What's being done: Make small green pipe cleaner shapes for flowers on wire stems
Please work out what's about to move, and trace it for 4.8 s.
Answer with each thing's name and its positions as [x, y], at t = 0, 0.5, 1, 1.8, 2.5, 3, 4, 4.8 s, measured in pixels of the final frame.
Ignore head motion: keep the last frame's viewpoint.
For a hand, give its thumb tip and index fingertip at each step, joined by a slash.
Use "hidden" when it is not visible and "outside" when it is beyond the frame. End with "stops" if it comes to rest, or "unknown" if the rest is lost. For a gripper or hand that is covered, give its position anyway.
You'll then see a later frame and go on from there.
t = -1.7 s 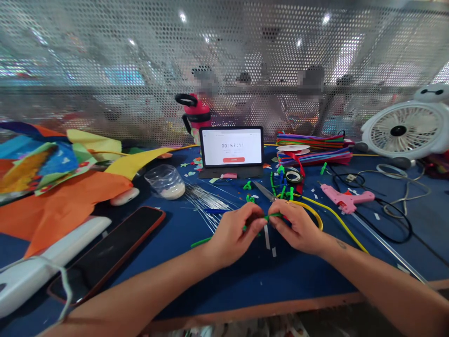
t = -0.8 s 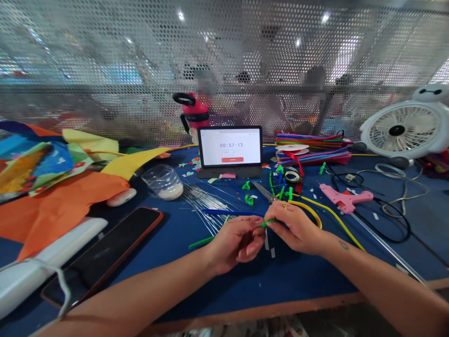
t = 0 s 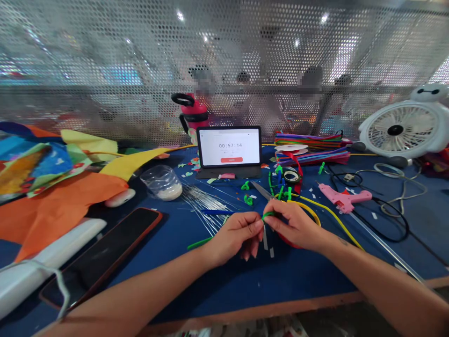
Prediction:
short green pipe cleaner piece: [267, 215] [267, 221] [266, 222] [263, 219] [264, 222] [265, 225] [264, 227] [262, 217]
left hand: [267, 223]/[260, 240] [268, 226]/[267, 238] [269, 229]/[272, 241] [264, 222]/[266, 234] [265, 229]/[271, 238] [267, 235]/[272, 246] [266, 234]/[265, 249] [260, 218]/[260, 222]
right hand: [265, 220]/[268, 223] [268, 210]/[273, 222] [266, 217]/[273, 224] [267, 215]/[270, 219] [267, 219]/[270, 222] [268, 229]/[272, 226] [266, 231]/[271, 229] [265, 214]/[271, 218]

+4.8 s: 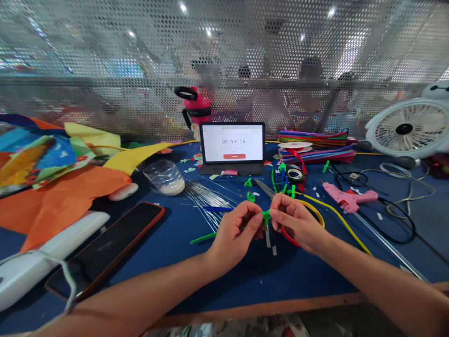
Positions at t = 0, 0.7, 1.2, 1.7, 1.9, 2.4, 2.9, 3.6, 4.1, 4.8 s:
short green pipe cleaner piece: [267, 215] [265, 216] [267, 218] [264, 218] [262, 219] [268, 212] [265, 217] [267, 218] [237, 185] [240, 191]
long green pipe cleaner: [210, 237] [210, 237] [210, 237] [210, 237] [210, 237] [210, 237] [210, 237] [210, 237] [210, 237] [256, 221]
left hand: [264, 216]/[263, 220] [264, 214]/[265, 221] [270, 225]/[266, 232] [259, 224]/[258, 232] [259, 225]/[255, 235] [261, 220]/[258, 226] [264, 225]/[261, 231] [265, 224]/[262, 232] [241, 185]/[234, 189] [251, 227]/[248, 229]
right hand: [270, 212]/[275, 216] [269, 214]/[273, 218] [267, 220]/[276, 221] [267, 214]/[272, 221] [267, 216]/[272, 222] [275, 200]/[273, 214] [267, 210]/[270, 216] [271, 205]/[272, 217] [328, 157]/[319, 168] [282, 217]/[291, 210]

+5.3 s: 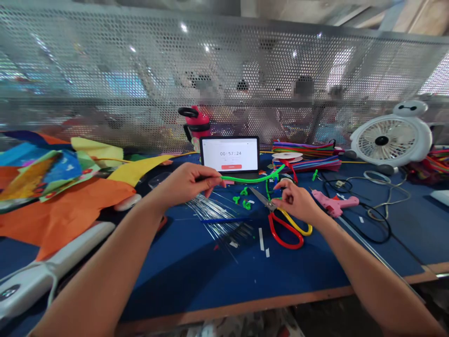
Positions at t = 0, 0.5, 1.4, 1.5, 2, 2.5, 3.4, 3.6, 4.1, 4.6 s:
long green pipe cleaner: [246, 181] [230, 197] stops
short green pipe cleaner piece: [267, 189] [267, 189] [269, 161] [267, 167] [265, 196] [270, 200] [270, 207] [271, 206] [269, 204] [269, 208]
left hand: [223, 182]/[225, 187] [252, 181]/[254, 179] [259, 144]/[259, 145] [259, 151]/[257, 153] [260, 197]/[254, 198] [267, 218]/[263, 217] [264, 214]/[262, 217] [266, 213]/[262, 218] [265, 211]/[261, 216] [268, 213]/[264, 221]
right hand: [274, 200]/[275, 193] [290, 186]/[281, 178] [289, 182]/[286, 181] [286, 183]/[282, 181] [272, 202]/[272, 207] [269, 203]/[278, 206] [265, 212]/[268, 211] [266, 209]/[270, 211] [266, 209]/[268, 210] [265, 216]/[267, 214]

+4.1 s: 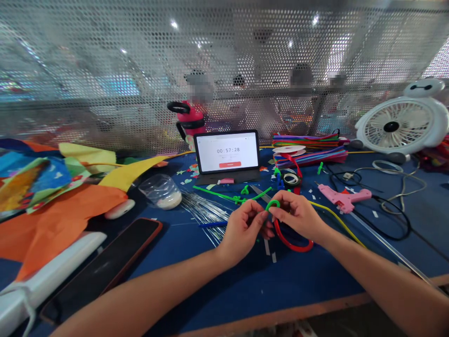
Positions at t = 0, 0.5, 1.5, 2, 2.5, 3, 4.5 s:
short green pipe cleaner piece: [272, 203] [273, 208] [276, 215] [274, 212] [268, 228] [269, 213] [273, 212]
left hand: [268, 211]/[264, 217] [272, 214]/[268, 223] [269, 219]/[266, 225] [268, 219]/[266, 222] [277, 219]/[267, 228] [269, 219]/[268, 214] [267, 220]/[264, 227]
right hand: [270, 209]/[272, 210] [269, 217]/[270, 215] [272, 220]/[272, 225] [273, 217]/[274, 221] [280, 221]/[272, 231] [274, 211]/[273, 216] [269, 215]/[272, 218]

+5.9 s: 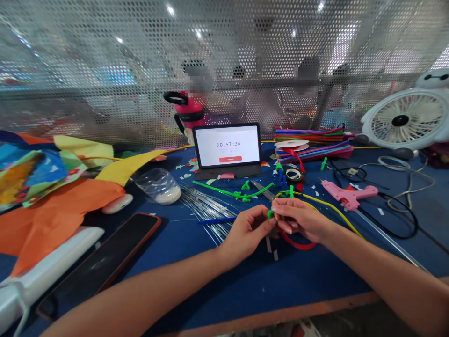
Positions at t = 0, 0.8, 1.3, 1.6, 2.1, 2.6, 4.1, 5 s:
left hand: [279, 221]/[276, 226] [271, 210]/[267, 205] [269, 208]/[267, 207] [270, 210]/[268, 210] [269, 208]/[268, 210] [270, 211]/[269, 215] [269, 212]/[270, 215] [272, 210]/[267, 213]
right hand: [271, 207]/[279, 220] [273, 209]/[271, 202] [274, 210]/[273, 207] [274, 210]/[273, 211] [273, 209]/[273, 208] [272, 211]/[273, 213] stops

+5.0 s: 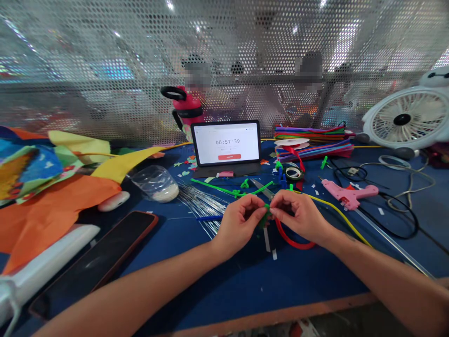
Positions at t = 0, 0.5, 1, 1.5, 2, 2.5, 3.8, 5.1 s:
short green pipe cleaner piece: [267, 213] [267, 212] [267, 209] [267, 210] [272, 212] [274, 219] [275, 218] [272, 209]
left hand: [271, 209]/[266, 212] [270, 208]/[264, 211] [267, 204]/[263, 207] [268, 206]/[264, 208] [272, 208]/[270, 212] [277, 212]/[274, 218] [277, 218]/[272, 222] [273, 212]/[270, 215]
right hand: [272, 211]/[272, 213] [272, 208]/[271, 209] [274, 210]/[273, 209] [277, 210]/[274, 212] [274, 209]/[266, 206] [275, 212]/[273, 213] [276, 211]/[274, 215] [277, 204]/[278, 208]

